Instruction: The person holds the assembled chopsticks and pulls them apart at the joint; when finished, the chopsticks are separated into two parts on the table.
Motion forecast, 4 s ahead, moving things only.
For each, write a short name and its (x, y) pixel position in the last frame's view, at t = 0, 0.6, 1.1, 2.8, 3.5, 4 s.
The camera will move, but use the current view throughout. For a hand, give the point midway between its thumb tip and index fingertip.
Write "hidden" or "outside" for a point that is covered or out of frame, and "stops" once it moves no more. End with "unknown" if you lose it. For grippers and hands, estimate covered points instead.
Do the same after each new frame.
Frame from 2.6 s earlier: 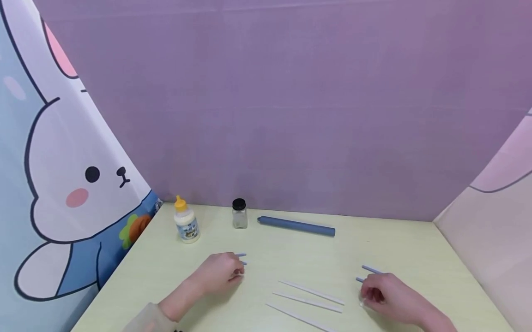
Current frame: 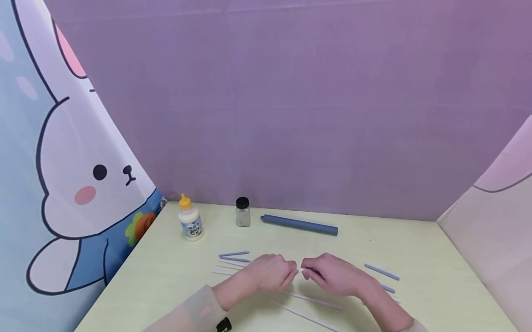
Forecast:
white chopstick tip half: (292, 269) (290, 269) (289, 270) (239, 260) (232, 278) (232, 283)
white chopstick handle half: (308, 270) (306, 270) (305, 271) (372, 257) (378, 298) (375, 318)
left hand: (288, 275) (285, 275) (284, 276) (240, 265) (237, 279) (235, 282)
right hand: (305, 276) (304, 276) (304, 276) (364, 262) (374, 301) (373, 322)

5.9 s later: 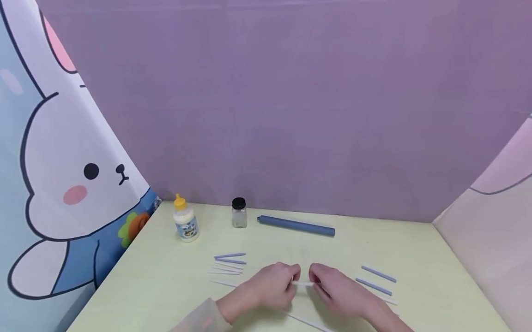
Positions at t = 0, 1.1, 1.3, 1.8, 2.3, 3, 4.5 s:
white chopstick tip half: (293, 283) (294, 275) (296, 278) (297, 277) (296, 278) (296, 266) (249, 272)
white chopstick handle half: (314, 284) (311, 276) (312, 278) (313, 278) (312, 279) (311, 267) (381, 254)
left hand: (291, 288) (290, 280) (291, 281) (291, 283) (290, 285) (293, 271) (246, 274)
right hand: (312, 288) (310, 282) (311, 284) (313, 285) (312, 287) (311, 276) (380, 262)

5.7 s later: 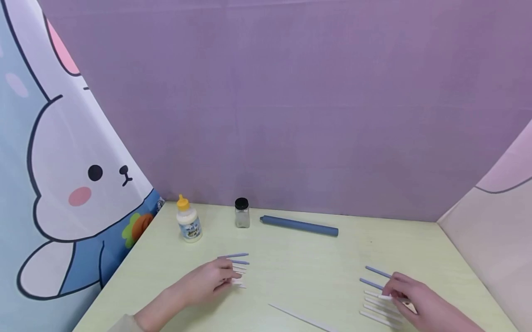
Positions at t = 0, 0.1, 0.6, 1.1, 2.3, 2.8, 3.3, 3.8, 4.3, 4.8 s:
white chopstick handle half: (392, 299) (391, 304) (376, 324) hidden hidden hidden hidden hidden hidden hidden
white chopstick tip half: (286, 312) (286, 312) (286, 312) (286, 312) (288, 313) (288, 308) (288, 276) (290, 278) stops
white chopstick handle half: (318, 326) (318, 326) (318, 326) (318, 326) (313, 324) (311, 313) (310, 279) stops
left hand: (233, 283) (232, 287) (230, 291) (234, 280) (284, 312) (285, 306) (287, 281) (289, 283) stops
right hand: (387, 301) (385, 306) (373, 326) (368, 318) (312, 324) (310, 314) (301, 285) stops

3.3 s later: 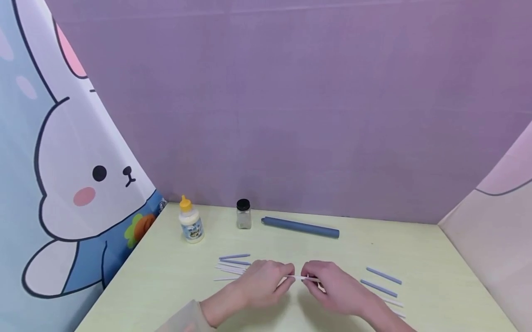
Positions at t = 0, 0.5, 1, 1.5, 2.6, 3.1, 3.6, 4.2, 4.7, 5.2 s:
white chopstick tip half: (289, 276) (291, 277) (292, 277) (293, 279) (289, 280) (286, 280) (292, 283) (291, 282) (293, 285) (253, 263)
white chopstick handle half: (312, 279) (309, 279) (310, 279) (311, 281) (308, 281) (303, 281) (308, 283) (307, 282) (309, 286) (364, 264)
left hand: (288, 281) (290, 283) (291, 283) (291, 286) (286, 286) (283, 283) (288, 284) (288, 286) (289, 288) (256, 270)
right hand: (302, 285) (302, 286) (304, 285) (305, 286) (302, 285) (300, 287) (307, 288) (307, 289) (309, 292) (353, 267)

